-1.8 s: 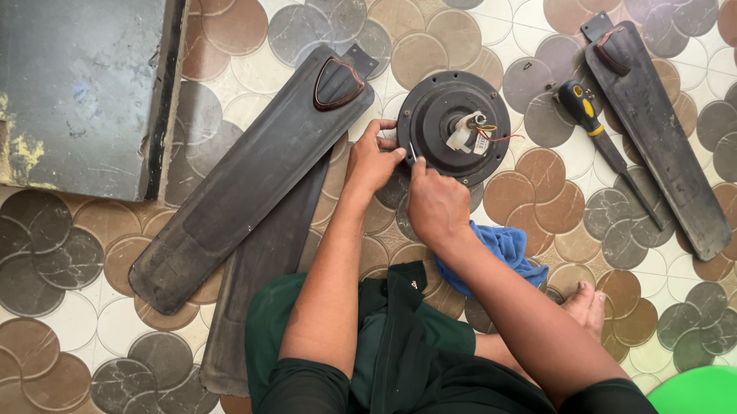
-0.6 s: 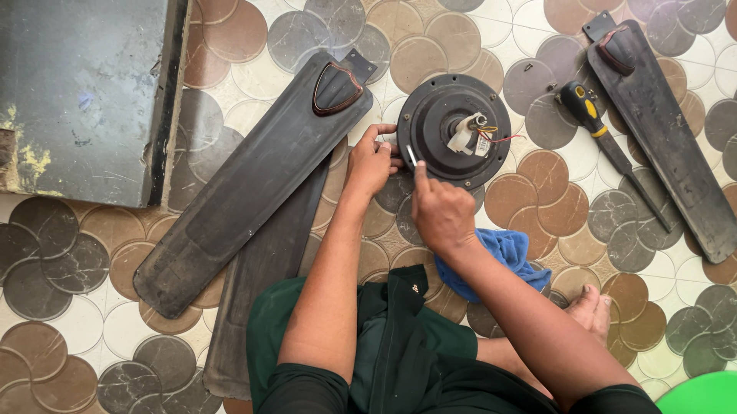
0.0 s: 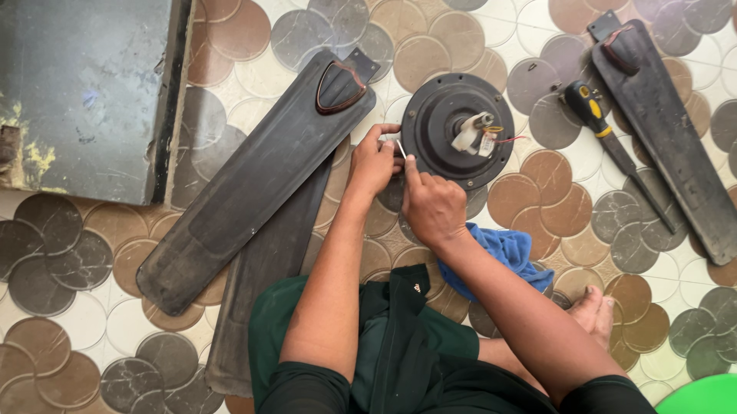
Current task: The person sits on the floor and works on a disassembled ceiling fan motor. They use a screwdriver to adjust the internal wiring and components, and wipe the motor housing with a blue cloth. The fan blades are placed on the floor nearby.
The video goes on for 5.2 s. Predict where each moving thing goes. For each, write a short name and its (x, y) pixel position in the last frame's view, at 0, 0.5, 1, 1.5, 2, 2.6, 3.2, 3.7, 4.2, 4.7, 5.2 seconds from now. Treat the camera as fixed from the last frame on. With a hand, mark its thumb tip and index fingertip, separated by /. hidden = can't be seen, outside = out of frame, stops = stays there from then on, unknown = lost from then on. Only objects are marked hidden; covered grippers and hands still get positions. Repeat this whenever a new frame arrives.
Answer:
thin silver screwdriver: (404, 155) (415, 142) (418, 136) (423, 150) (428, 167) (484, 176) (442, 214) (435, 204) (573, 143) (533, 125) (529, 118)
blue cloth: (500, 258) (500, 258) (500, 258) (500, 258) (500, 258) (494, 269) (457, 212) (434, 208) (436, 216) stops
left hand: (390, 141)/(398, 129) (390, 143)/(397, 135) (392, 143)/(397, 135) (389, 143)/(395, 131) (390, 140)/(396, 124) (455, 235)/(459, 226) (435, 191)/(418, 159) (411, 170)/(404, 150) (426, 164)/(410, 118) (434, 186)/(411, 119) (433, 188)/(412, 120)
right hand: (410, 183)/(409, 157) (416, 167)/(417, 151) (417, 158)/(418, 149) (426, 179)/(425, 165) (429, 194)/(427, 178) (497, 196)/(489, 178) (437, 220)/(443, 211) (435, 214)/(438, 202) (545, 144)/(562, 144) (513, 120)/(531, 117) (509, 117)/(526, 114)

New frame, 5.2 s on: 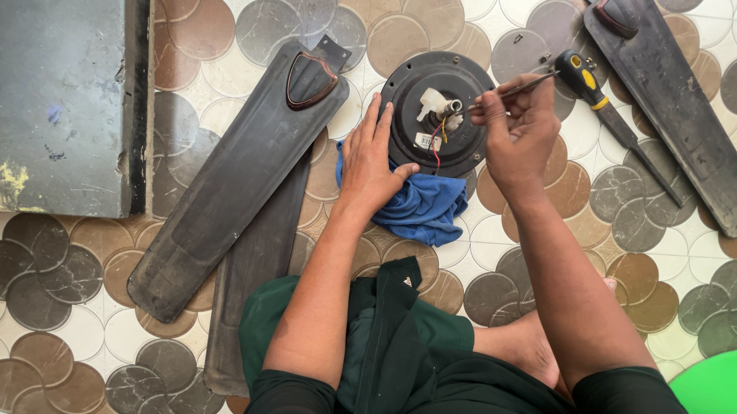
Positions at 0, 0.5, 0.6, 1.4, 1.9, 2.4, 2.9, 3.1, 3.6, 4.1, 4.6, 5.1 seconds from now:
thin silver screwdriver: (509, 92) (497, 108) (518, 97) (488, 86) (487, 91) (496, 83) (511, 115) (499, 145) (484, 142) (481, 139) (475, 135) (462, 158)
left hand: (416, 174)/(387, 104) (417, 173)/(388, 103) (417, 173)/(388, 103) (417, 174)/(390, 102) (417, 175)/(391, 102) (417, 175)/(390, 103) (416, 172)/(391, 108) (410, 156)/(391, 115) (410, 162)/(389, 109) (411, 162)/(389, 110) (411, 163)/(374, 101) (398, 139)/(376, 126)
right hand: (487, 92)/(505, 88) (484, 101)/(498, 94) (490, 99)/(504, 95) (474, 89)/(485, 81) (473, 93)/(483, 86) (479, 94)/(490, 91) (486, 116)/(499, 117) (477, 136)/(486, 139) (467, 136)/(481, 141) (464, 136)/(475, 138) (457, 133)/(466, 134) (456, 157)/(465, 159)

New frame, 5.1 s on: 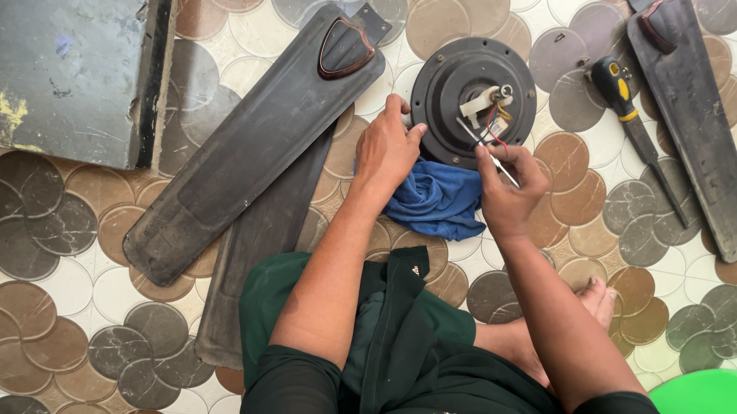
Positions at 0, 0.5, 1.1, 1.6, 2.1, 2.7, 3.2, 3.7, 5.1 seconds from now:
round black fan motor: (473, 102) (468, 102) (468, 101) (468, 98) (475, 101) (483, 97) (491, 92) (481, 99) (477, 93)
thin silver screwdriver: (488, 153) (499, 146) (513, 147) (476, 157) (481, 126) (481, 135) (491, 111) (474, 128) (468, 140)
left hand: (424, 125)/(402, 108) (432, 151)/(400, 80) (436, 160)/(395, 85) (430, 138)/(396, 93) (435, 151)/(405, 76) (450, 151)/(412, 74) (462, 148)/(419, 77) (453, 140)/(408, 104) (431, 129)/(412, 76)
right hand: (482, 152)/(491, 155) (485, 140)/(491, 142) (492, 139)/(501, 139) (476, 158)/(477, 159) (479, 127)/(482, 133) (475, 129)/(484, 135) (481, 121)/(486, 125) (472, 122)/(479, 124) (467, 133)/(475, 132)

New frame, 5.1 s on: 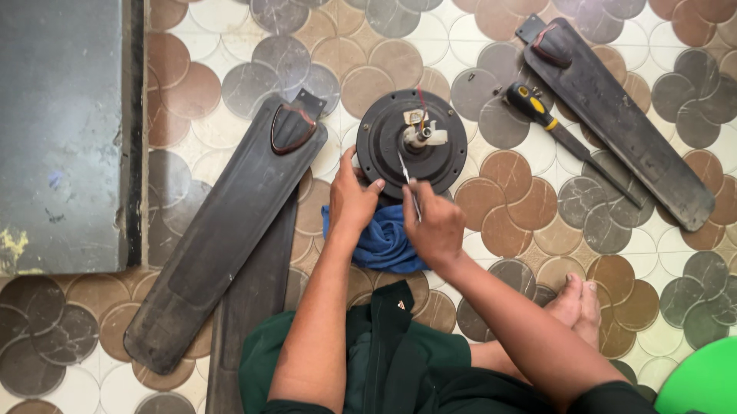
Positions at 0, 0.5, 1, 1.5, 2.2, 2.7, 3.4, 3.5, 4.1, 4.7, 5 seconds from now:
thin silver screwdriver: (409, 184) (411, 160) (418, 163) (447, 161) (443, 157) (424, 148) (416, 148) (414, 160) (423, 149) (416, 178) (413, 192)
blue cloth: (382, 239) (382, 239) (382, 239) (382, 239) (382, 239) (382, 239) (382, 239) (382, 239) (375, 212) (382, 192) (373, 191)
left hand: (382, 182)/(354, 143) (384, 182)/(351, 144) (392, 185)/(345, 135) (380, 188)/(346, 145) (384, 165)/(362, 123) (385, 165)/(360, 123) (383, 167)/(358, 130) (383, 169)/(358, 131) (358, 170)/(354, 161) (367, 146)/(361, 124) (314, 144)/(301, 122)
right hand: (406, 178)/(412, 176) (407, 171)/(414, 169) (428, 179)/(426, 170) (463, 169)/(455, 166) (460, 170)/(456, 169) (436, 169)/(434, 167) (418, 165)/(422, 161) (415, 165)/(418, 162) (430, 171)/(423, 167) (377, 194)/(385, 196) (419, 217)/(427, 216)

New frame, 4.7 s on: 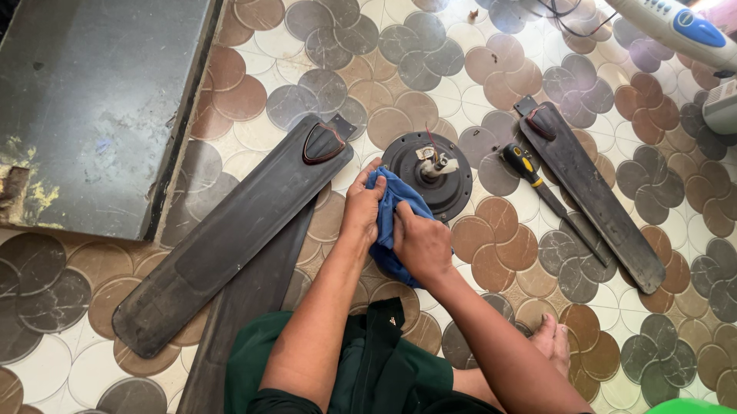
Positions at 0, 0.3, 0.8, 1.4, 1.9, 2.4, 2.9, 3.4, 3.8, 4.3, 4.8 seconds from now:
thin silver screwdriver: (431, 206) (427, 217) (435, 197) (416, 208) (408, 195) (408, 201) (401, 202) (402, 201) (404, 206) (402, 194) (405, 188)
blue cloth: (395, 219) (388, 215) (399, 231) (385, 255) stops
left hand: (386, 178)/(382, 160) (340, 169)/(332, 149) (415, 221)/(372, 161) (396, 194)/(377, 176) (403, 209)/(392, 194) (406, 214)/(385, 195) (389, 198)/(384, 177) (392, 198)/(382, 175) (395, 203)/(385, 180) (382, 199)/(386, 181) (378, 203)/(383, 181)
right hand: (395, 216)/(401, 218) (430, 240)/(436, 240) (438, 202)/(443, 204) (421, 217)/(429, 224) (409, 213)/(418, 223) (407, 207)/(416, 217) (407, 220)/(410, 224) (405, 220)/(409, 223) (405, 219)/(410, 222) (407, 215)/(411, 219) (407, 210)/(413, 214)

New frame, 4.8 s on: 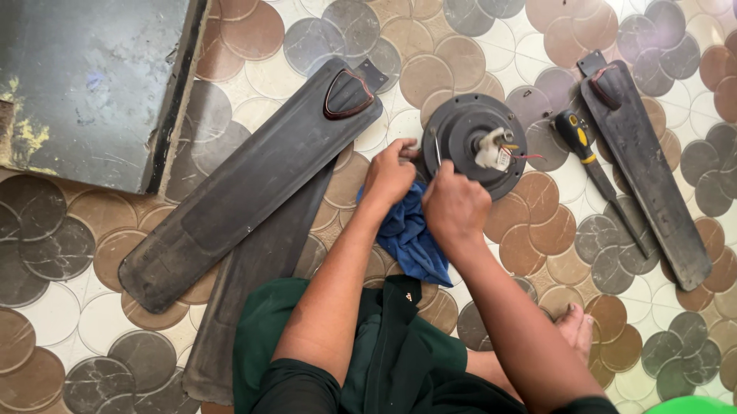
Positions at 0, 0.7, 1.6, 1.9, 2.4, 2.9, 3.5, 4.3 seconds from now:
thin silver screwdriver: (439, 154) (445, 145) (439, 160) (440, 172) (448, 129) (465, 161) (507, 192) (574, 241)
blue cloth: (410, 235) (410, 235) (410, 235) (410, 235) (410, 235) (422, 229) (421, 212) (454, 241)
left hand: (403, 165)/(412, 140) (424, 166)/(418, 141) (422, 162)/(422, 130) (421, 163)/(424, 133) (419, 164)/(424, 138) (414, 189)/(404, 172) (412, 152)/(408, 147) (457, 200)/(465, 191)
right hand: (437, 179)/(443, 184) (435, 175)/(444, 177) (437, 186)/(443, 187) (438, 190)/(443, 191) (437, 154)/(448, 157) (470, 170)/(452, 180) (436, 186)/(435, 185) (497, 245)/(504, 212)

